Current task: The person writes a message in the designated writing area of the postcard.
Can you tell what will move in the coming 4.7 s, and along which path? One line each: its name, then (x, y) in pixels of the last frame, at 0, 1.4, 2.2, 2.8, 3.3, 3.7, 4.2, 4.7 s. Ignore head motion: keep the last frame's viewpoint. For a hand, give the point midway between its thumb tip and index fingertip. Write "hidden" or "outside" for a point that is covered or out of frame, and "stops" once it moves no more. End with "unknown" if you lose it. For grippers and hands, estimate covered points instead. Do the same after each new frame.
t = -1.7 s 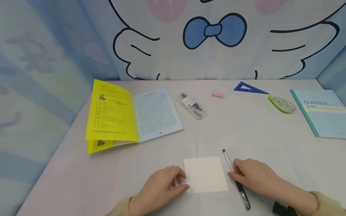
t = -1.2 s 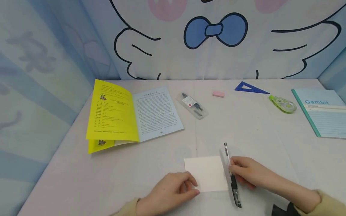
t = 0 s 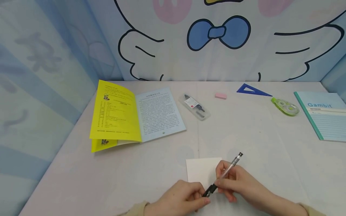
clear gel pen with black grip: (223, 175) (238, 170) (242, 168) (242, 167) (241, 167) (242, 166) (241, 166) (237, 162)
pen cap with black clip: (206, 194) (183, 179) (171, 169) (170, 170) (169, 163) stops
left hand: (208, 202) (185, 178) (172, 167) (172, 166) (194, 192) (193, 197) stops
right hand: (217, 179) (229, 173) (231, 169) (231, 169) (230, 168) (231, 167) (228, 164) (223, 163)

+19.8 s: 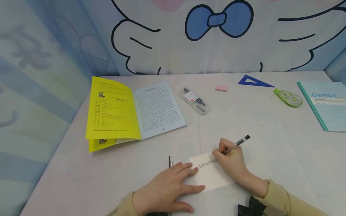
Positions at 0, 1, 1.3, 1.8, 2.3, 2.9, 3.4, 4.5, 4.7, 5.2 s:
right hand: (221, 153) (221, 152) (221, 153) (222, 152) (217, 146) (221, 151) (221, 152) (224, 151) stops

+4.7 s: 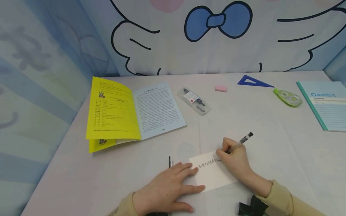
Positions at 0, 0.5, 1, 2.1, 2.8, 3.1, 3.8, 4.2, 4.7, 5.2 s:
clear gel pen with black grip: (235, 147) (237, 146) (235, 146) (223, 156) stops
right hand: (224, 152) (225, 152) (225, 151) (208, 159) (208, 162) stops

